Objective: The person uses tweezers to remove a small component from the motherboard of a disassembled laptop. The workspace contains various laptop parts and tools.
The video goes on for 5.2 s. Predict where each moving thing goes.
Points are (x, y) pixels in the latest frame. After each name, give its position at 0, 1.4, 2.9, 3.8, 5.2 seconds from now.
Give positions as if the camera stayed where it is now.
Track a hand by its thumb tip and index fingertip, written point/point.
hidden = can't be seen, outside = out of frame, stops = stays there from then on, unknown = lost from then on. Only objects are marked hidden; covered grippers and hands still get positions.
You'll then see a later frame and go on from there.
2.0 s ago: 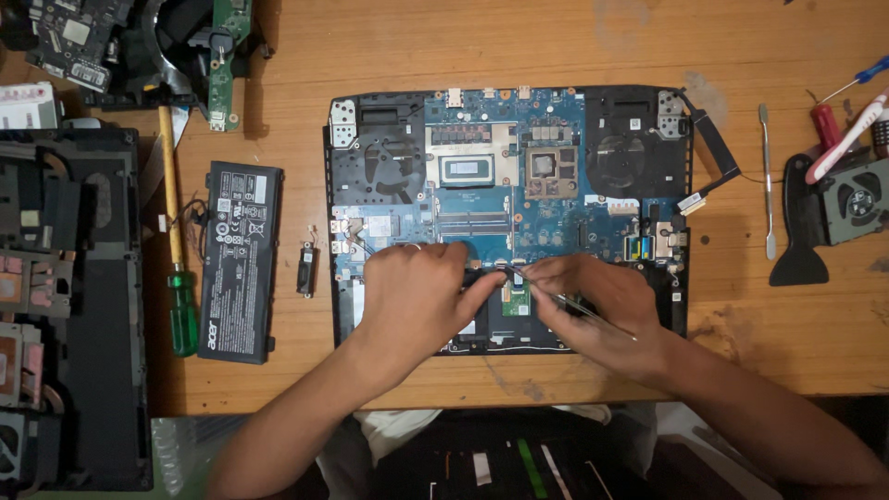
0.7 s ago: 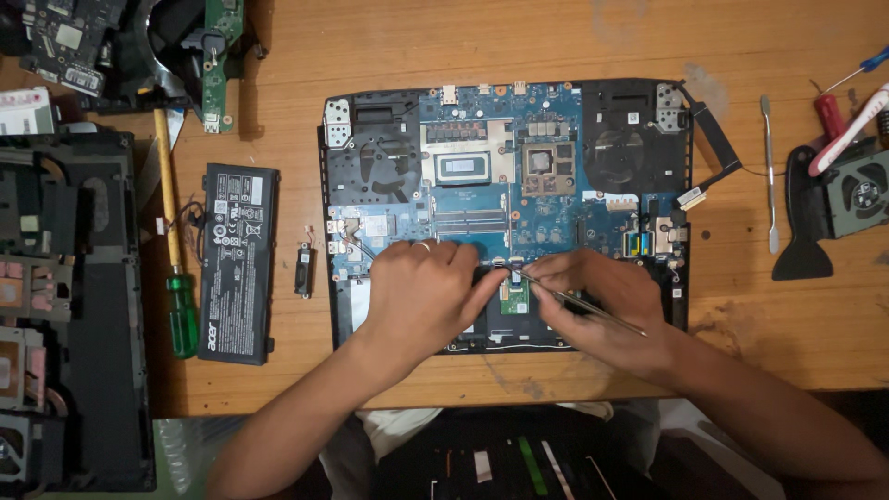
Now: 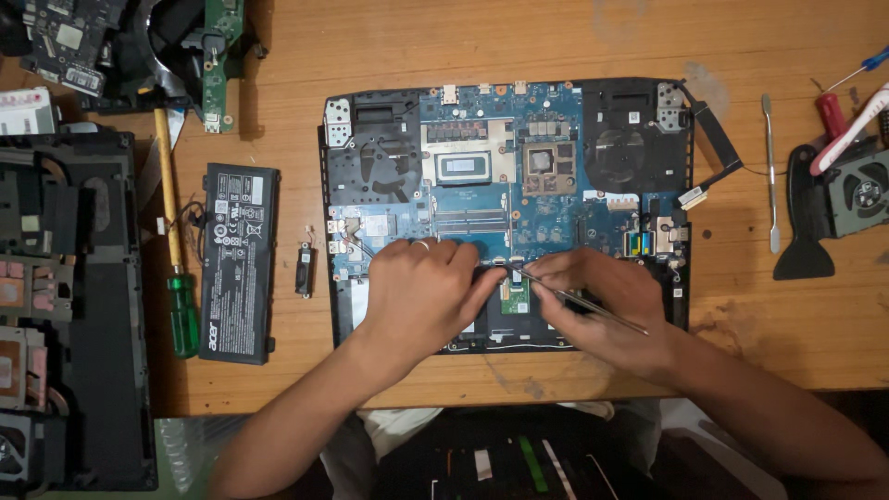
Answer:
metal tweezers: (578, 300) (591, 295) (599, 293) (720, 275) (727, 277)
left hand: (500, 275)/(459, 279) (492, 288)/(492, 276) (386, 224)/(383, 221) (436, 272)/(444, 258) (442, 264)/(440, 254)
right hand: (535, 292)/(548, 281) (550, 293)/(558, 274) (546, 284)/(562, 271) (659, 240)/(697, 238) (661, 243)/(704, 241)

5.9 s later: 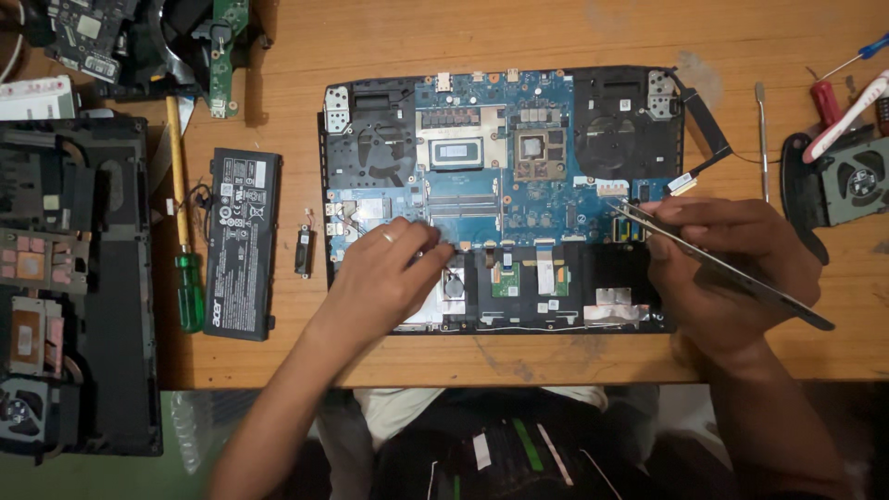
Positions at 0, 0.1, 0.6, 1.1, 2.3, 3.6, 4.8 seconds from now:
metal tweezers: (717, 264) (717, 264) (719, 262) (718, 261) (704, 272) (694, 271) (495, 312)
right hand: (650, 230)/(691, 227) (652, 231)/(692, 229) (653, 227)/(695, 225) (657, 226)/(696, 224) (642, 244)/(674, 239) (633, 246)/(664, 238) (470, 305)/(494, 306)

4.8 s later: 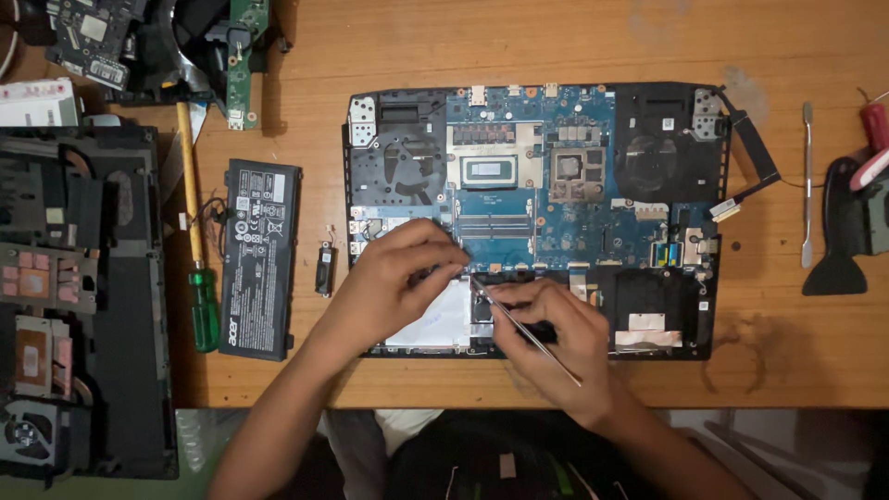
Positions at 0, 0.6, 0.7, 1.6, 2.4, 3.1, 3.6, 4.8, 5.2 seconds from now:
metal tweezers: (525, 329) (526, 331) (526, 332) (525, 334) (537, 343) (640, 348) (712, 253) (449, 202) (445, 213)
left hand: (459, 271)/(466, 258) (461, 280)/(473, 267) (462, 280)/(471, 267) (393, 238)/(394, 228) (182, 293)/(168, 293) (247, 284)/(236, 281) (332, 239)/(326, 231) (369, 218)/(367, 211) (362, 220)/(362, 215)
right hand: (498, 321)/(524, 323) (498, 316)/(522, 322) (498, 316)/(522, 324) (499, 315)/(523, 321) (505, 330)/(536, 332) (599, 321)/(623, 310) (656, 222)/(692, 210) (420, 217)/(423, 200) (421, 221)/(431, 212)

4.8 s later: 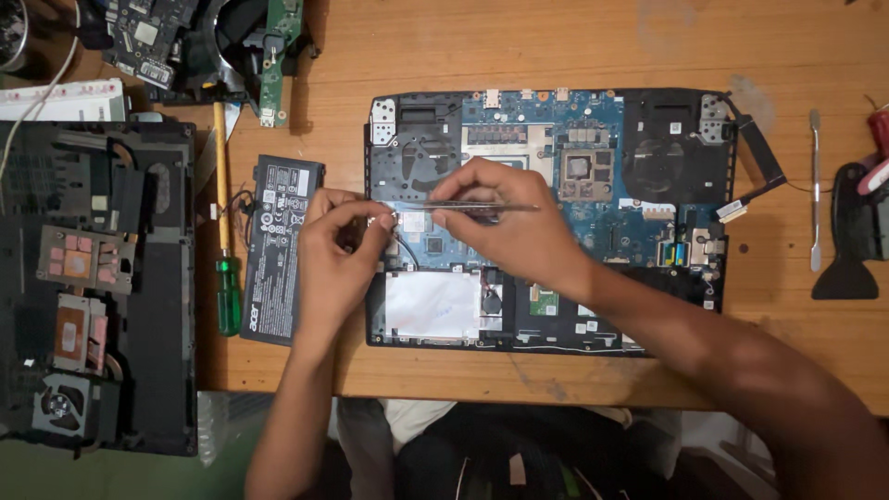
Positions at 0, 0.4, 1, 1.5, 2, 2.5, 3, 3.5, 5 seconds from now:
metal tweezers: (465, 207) (461, 217) (463, 226) stops
right hand: (438, 220)/(441, 204) (439, 224)/(448, 216) (435, 232)/(444, 224) stops

